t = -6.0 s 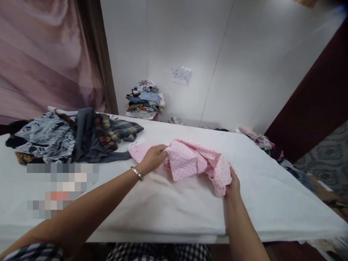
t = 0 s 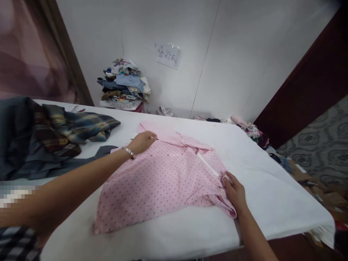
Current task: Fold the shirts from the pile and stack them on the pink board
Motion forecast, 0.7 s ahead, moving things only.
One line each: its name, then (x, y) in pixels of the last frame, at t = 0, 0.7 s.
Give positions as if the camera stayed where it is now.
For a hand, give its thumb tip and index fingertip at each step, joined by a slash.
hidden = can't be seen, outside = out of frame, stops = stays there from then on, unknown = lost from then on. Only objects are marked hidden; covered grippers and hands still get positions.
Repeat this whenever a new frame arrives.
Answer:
pink polka-dot shirt: (166, 178) (169, 165)
left hand: (158, 137)/(157, 137) (138, 184)/(137, 184)
right hand: (225, 179)/(225, 173) (256, 151)/(259, 143)

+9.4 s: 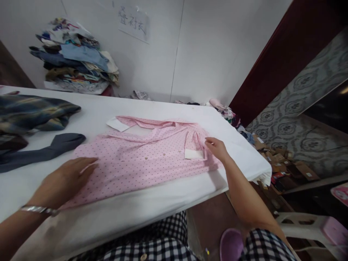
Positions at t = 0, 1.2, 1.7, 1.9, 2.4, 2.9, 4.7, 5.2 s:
pink polka-dot shirt: (147, 159) (146, 159) (149, 161) (151, 159) (153, 154) (152, 155) (149, 153) (148, 153)
right hand: (207, 143)/(205, 140) (229, 93)/(227, 95) (234, 96)/(232, 97) (236, 99)/(236, 99) (234, 99)/(234, 99) (226, 98)/(225, 94) (222, 155)/(220, 152) (226, 157)/(222, 152)

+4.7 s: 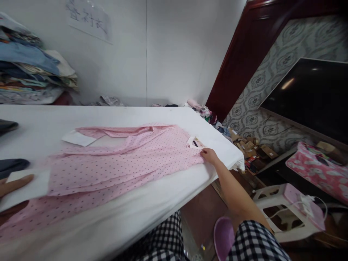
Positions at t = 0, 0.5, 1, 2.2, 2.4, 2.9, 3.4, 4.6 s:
right hand: (202, 152)/(200, 150) (205, 154)/(201, 150) (199, 158)/(193, 156) (152, 148)/(149, 147) (152, 154)/(148, 152) (179, 163)/(180, 155) (193, 161)/(194, 155) unknown

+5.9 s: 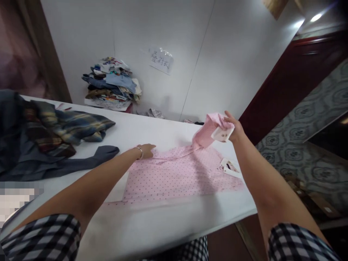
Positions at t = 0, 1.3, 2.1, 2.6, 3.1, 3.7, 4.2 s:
pink polka-dot shirt: (177, 174) (176, 177) (170, 178) (171, 177) (169, 176) (175, 180) (172, 174)
left hand: (152, 155)/(156, 146) (131, 169)/(141, 169) (126, 174)/(129, 172) (127, 152)/(126, 153) (135, 167)/(137, 160) (172, 166)/(174, 153) (164, 163)/(162, 166)
right hand: (224, 119)/(225, 111) (342, 197)/(333, 175) unknown

